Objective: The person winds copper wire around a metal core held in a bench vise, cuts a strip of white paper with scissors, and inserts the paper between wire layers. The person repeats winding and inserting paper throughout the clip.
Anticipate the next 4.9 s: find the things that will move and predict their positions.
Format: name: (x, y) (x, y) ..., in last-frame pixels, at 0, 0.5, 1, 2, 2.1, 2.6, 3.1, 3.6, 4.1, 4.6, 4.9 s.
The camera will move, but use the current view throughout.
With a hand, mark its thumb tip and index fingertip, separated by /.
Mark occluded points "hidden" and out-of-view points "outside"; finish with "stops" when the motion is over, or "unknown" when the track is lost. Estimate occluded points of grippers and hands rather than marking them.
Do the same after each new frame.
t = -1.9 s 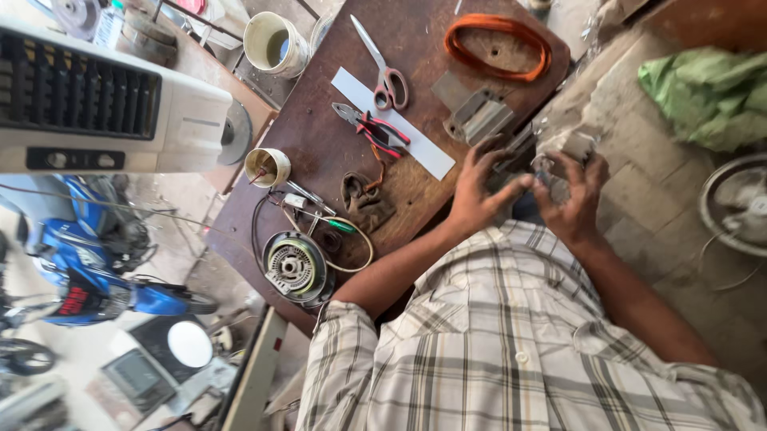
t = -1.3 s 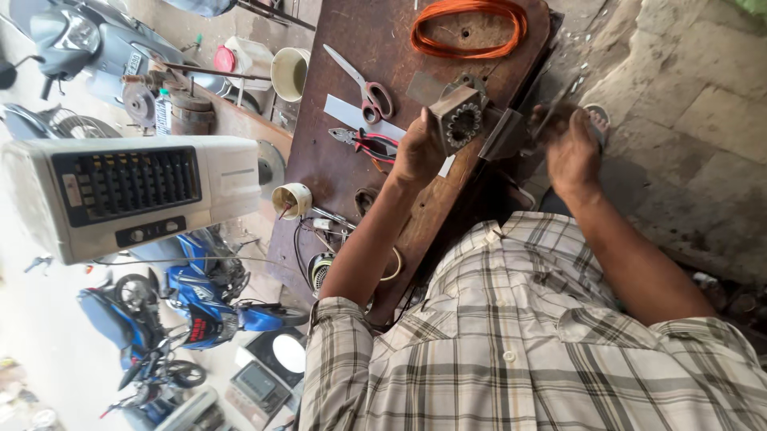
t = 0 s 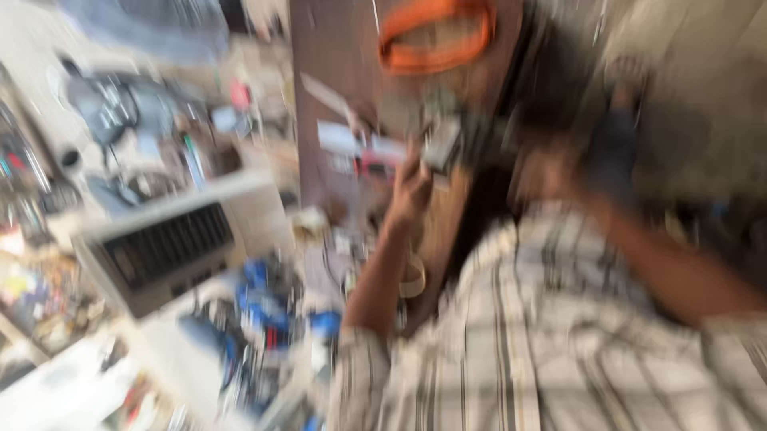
metal stator core: (443, 141) (457, 141) (471, 128) (483, 131) stops
copper wire coil: (436, 36) (436, 36) (436, 36) (432, 17) (420, 14) outside (731, 43) (645, 86) (557, 136) (541, 162) (540, 163)
metal vise handle: hidden (514, 153) (509, 155) hidden hidden (544, 92) stops
left hand: (432, 153)/(433, 118) (433, 170)/(452, 157) (428, 108)/(438, 98) (432, 99)/(438, 96) (430, 94)/(436, 94) (669, 72)/(593, 56) (686, 69)/(691, 77) (570, 119)/(589, 118) (446, 153)/(452, 145) (459, 167)/(462, 174) (457, 168)/(463, 170)
right hand: (501, 152)/(506, 142) (507, 149)/(513, 157) (516, 124)/(523, 121) (440, 57)/(445, 47) (421, 49)/(427, 36) outside (752, 94)/(724, 67) (595, 144)/(606, 101) (506, 168)/(519, 139) (491, 179)/(500, 156) (492, 183)/(498, 154)

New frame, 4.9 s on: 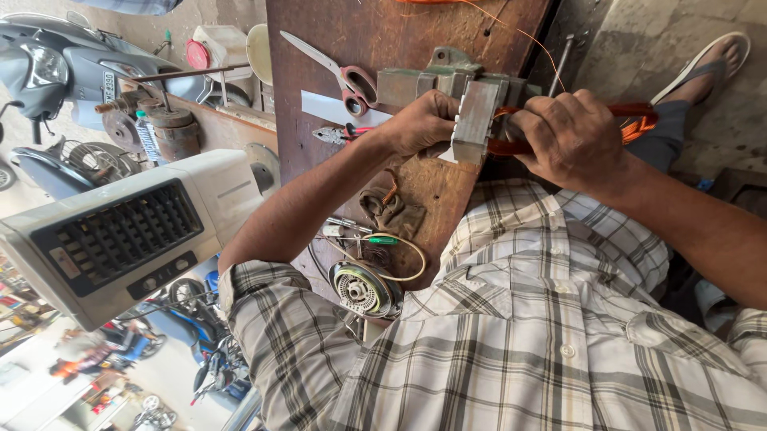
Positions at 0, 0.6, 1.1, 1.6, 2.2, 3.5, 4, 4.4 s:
copper wire coil: (569, 129) (571, 124) (516, 114) (520, 105) (517, 109) (500, 112) (473, 91) (473, 91)
left hand: (474, 131)/(480, 135) (461, 124)/(468, 126) (442, 83)/(456, 70) (449, 97)/(464, 73) (443, 93)/(455, 84) (441, 86)/(450, 74) (363, 147)/(360, 138) (452, 211)/(453, 204)
right hand: (510, 152)/(523, 115) (513, 130)/(524, 108) (510, 136)/(521, 106) (525, 110)/(527, 85) (518, 97)/(520, 85) (499, 102)/(508, 77) (466, 209)/(449, 188) (491, 167)/(472, 154)

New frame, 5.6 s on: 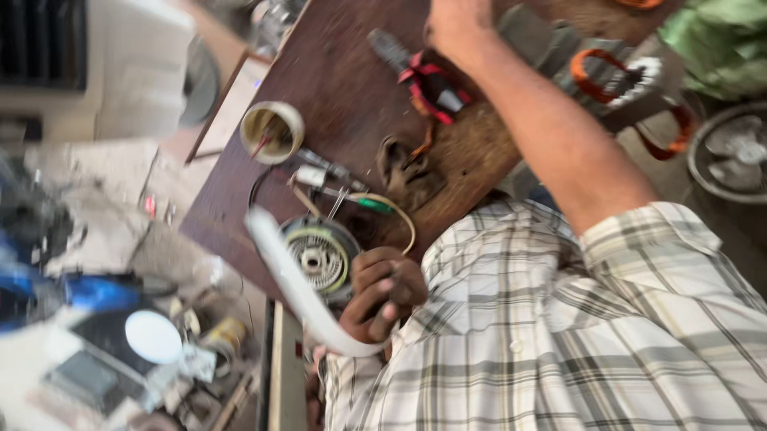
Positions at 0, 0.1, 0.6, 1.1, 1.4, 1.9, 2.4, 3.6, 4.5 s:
pink-handled scissors: hidden (432, 27) (458, 119) (508, 127) (516, 124) (508, 125) (510, 144) (490, 162) (504, 181)
long white paper strip: (300, 299) (340, 315) (341, 238) (415, 169) (415, 156) (392, 153) (386, 140) stops
left hand: (386, 324)/(388, 294) (394, 309)/(390, 285) (471, 171)/(467, 162) (451, 147)/(437, 120) (472, 181)/(469, 164) (420, 173)/(404, 159) (450, 119)/(439, 109) (467, 148)/(466, 132) (462, 147)/(456, 129)
right hand: (439, 23)/(447, 15) (438, 20)/(444, 6) (452, 193)/(440, 137) (487, 184)/(498, 139) (491, 185)/(502, 147) (483, 162)/(504, 129) (491, 183)/(510, 145) (483, 227)/(482, 170) (494, 231)/(491, 182)

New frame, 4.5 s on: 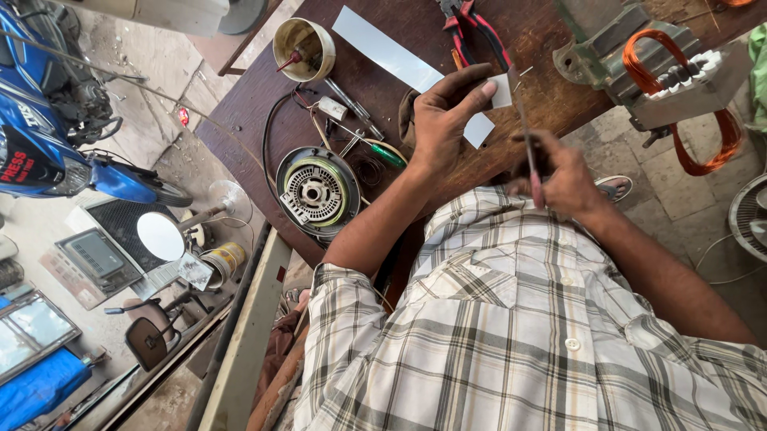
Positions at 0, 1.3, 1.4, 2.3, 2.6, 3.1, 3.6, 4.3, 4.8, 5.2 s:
pink-handled scissors: (527, 141) (552, 84) (546, 86) (557, 88) (539, 122) (526, 136) (554, 121) (549, 75) (551, 56) (551, 56)
small white paper piece: (500, 91) (496, 119) (492, 122) (513, 125) (503, 103) (513, 97) (515, 151) (471, 132) (517, 151) (582, 201)
left hand: (487, 90)/(486, 71) (489, 117)/(496, 102) (497, 130)/(502, 115) (508, 132)/(514, 121) (501, 109)/(503, 91) (507, 105)/(509, 90) (505, 151)/(512, 137) (472, 134)/(474, 125) (515, 153)/(518, 139) (563, 208)/(587, 196)
right hand: (505, 191)/(512, 141) (513, 129)/(529, 79) (512, 130)/(526, 83) (515, 131)/(535, 80) (504, 178)/(519, 121) (506, 201)/(508, 137) (518, 165)/(534, 116) (518, 106)/(559, 54) (528, 166)/(539, 144) (570, 218)/(590, 209)

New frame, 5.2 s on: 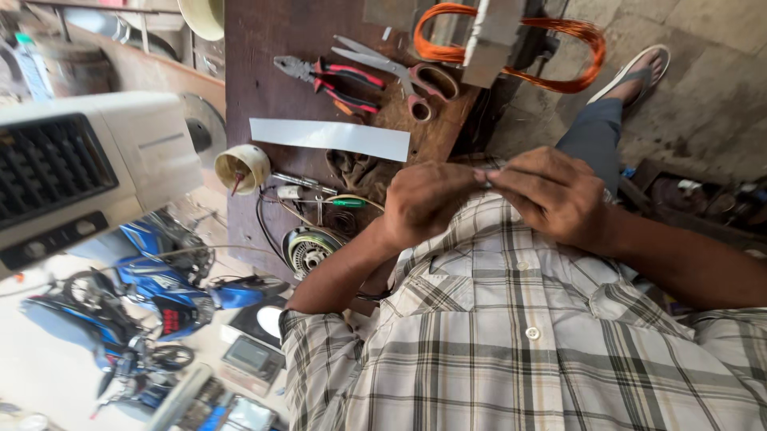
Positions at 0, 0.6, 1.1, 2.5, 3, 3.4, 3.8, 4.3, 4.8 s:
copper wire coil: (509, 47) (475, 40) (489, 47) (466, 39) stops
pink-handled scissors: (405, 74) (405, 74) (405, 74) (405, 74) (405, 74) (389, 82) (365, 142) (362, 150) (372, 144)
small white paper piece: (487, 178) (495, 0) (499, 2) hidden (519, 21) (374, 139) (351, 139) (347, 142) (357, 139)
left hand: (472, 197)/(475, 181) (431, 7)/outside (436, 8)/(443, 4) outside (400, 4)/outside (368, 145)/(368, 133) (345, 150)/(347, 137) (340, 150)/(341, 139) (354, 151)/(355, 136)
right hand: (497, 192)/(501, 178) (516, 20)/(513, 9) (507, 21)/(510, 8) (484, 15)/outside (530, 30)/(534, 11) (427, 112)/(409, 76) (413, 191)/(380, 127) (417, 181)/(369, 138) (422, 187)/(379, 132)

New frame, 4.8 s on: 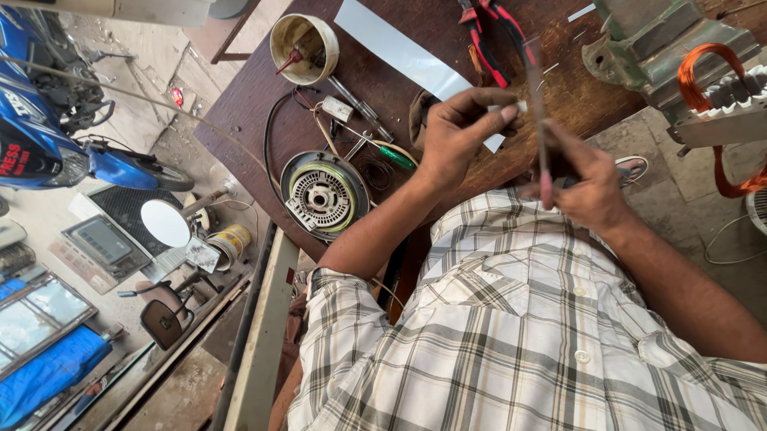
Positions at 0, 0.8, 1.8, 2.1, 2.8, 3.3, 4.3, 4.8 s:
pink-handled scissors: (539, 129) (499, 99) (554, 98) (572, 128) (522, 174) (518, 174) (528, 184) (521, 177)
long white paper strip: (419, 68) (447, 88) (484, 85) (483, 84) (473, 80) (474, 84) (471, 75) (474, 83)
small white paper piece: (513, 108) (495, 144) (517, 135) (511, 128) (497, 110) (495, 110) (485, 92) (489, 104)
left hand: (503, 118)/(508, 102) (483, 139)/(486, 133) (508, 143)/(508, 140) (504, 140)/(506, 131) (486, 118)/(492, 111) (485, 119)/(493, 113) (477, 108)/(477, 96) (477, 114)/(477, 103)
right hand: (522, 195)/(546, 121) (506, 140)/(512, 85) (540, 142)/(566, 89) (566, 175)/(588, 123) (540, 236)/(536, 164) (532, 232)/(531, 161) (539, 235)/(542, 167) (536, 236)/(533, 170)

